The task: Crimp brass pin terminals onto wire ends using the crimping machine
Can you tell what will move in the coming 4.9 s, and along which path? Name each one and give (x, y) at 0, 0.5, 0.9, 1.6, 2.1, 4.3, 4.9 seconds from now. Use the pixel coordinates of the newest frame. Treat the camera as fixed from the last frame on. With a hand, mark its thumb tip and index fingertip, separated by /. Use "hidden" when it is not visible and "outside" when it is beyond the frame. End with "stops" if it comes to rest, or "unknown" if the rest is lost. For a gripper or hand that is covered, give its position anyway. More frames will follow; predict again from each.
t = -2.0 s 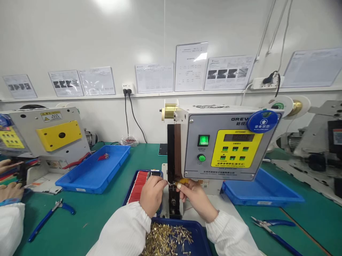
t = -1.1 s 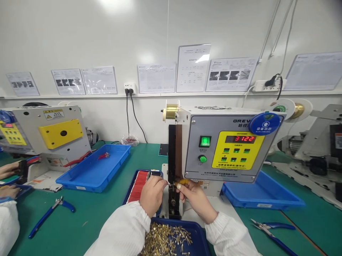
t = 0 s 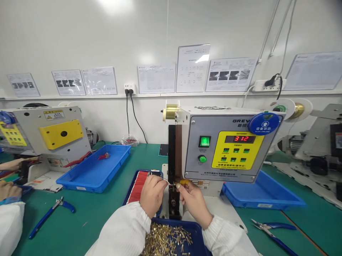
left hand: (163, 184)/(168, 184) (163, 184)/(168, 184) (164, 185)/(168, 184) (164, 184)/(167, 184) (163, 185)/(167, 184) (140, 194)/(139, 183) (149, 200)/(144, 183)
right hand: (177, 182)/(179, 188) (177, 183)/(178, 188) (176, 183)/(179, 188) (176, 181)/(179, 190) (176, 182)/(180, 191) (196, 204)/(192, 207) (184, 241)/(183, 238)

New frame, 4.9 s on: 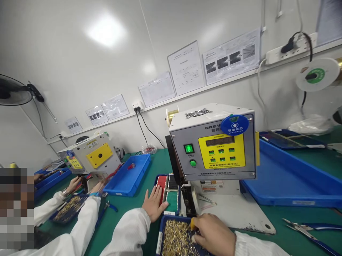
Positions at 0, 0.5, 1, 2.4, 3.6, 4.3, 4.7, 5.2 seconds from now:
brass pin terminal: hidden hidden hidden hidden (183, 195) (184, 190) (186, 188) (186, 187)
left hand: (167, 202)/(162, 187) (167, 198)/(163, 187) (168, 199)/(163, 186) (165, 183)/(167, 181) (171, 195)/(175, 197) (172, 189)/(174, 189) (173, 185)/(175, 188) (173, 184)/(175, 187)
right hand: (198, 236)/(197, 233) (198, 237)/(197, 241) (196, 241)/(195, 244) (190, 222)/(191, 227) (183, 193)/(186, 195) (183, 188)/(188, 193) (186, 186)/(189, 192) (186, 185)/(190, 190)

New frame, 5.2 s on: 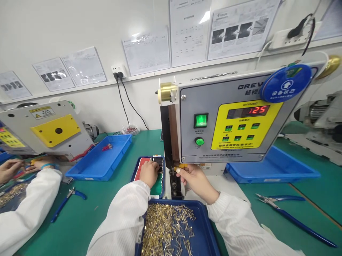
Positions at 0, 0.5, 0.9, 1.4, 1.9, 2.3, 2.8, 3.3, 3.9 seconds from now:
left hand: (157, 166)/(158, 169) (160, 165)/(162, 166) (162, 167)/(166, 166) (162, 168)/(166, 167) stops

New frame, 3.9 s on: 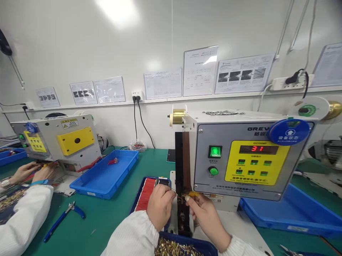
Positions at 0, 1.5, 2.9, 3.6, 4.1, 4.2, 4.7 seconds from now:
short coloured wires: (177, 195) (178, 195) (203, 214) (198, 211) (201, 213) stops
right hand: (186, 194)/(188, 200) (186, 195)/(187, 202) (216, 210)/(214, 214) (199, 223)/(202, 231) (215, 215)/(211, 217) (217, 217)/(210, 216) (218, 218)/(210, 218)

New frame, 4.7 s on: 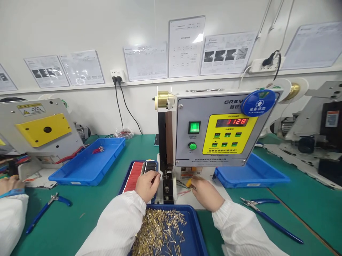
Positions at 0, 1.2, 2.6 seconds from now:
left hand: (158, 174)/(159, 178) (159, 175)/(155, 185) (159, 176)/(161, 176)
right hand: (196, 187)/(190, 188) (185, 219)/(185, 223) (177, 211)/(179, 219)

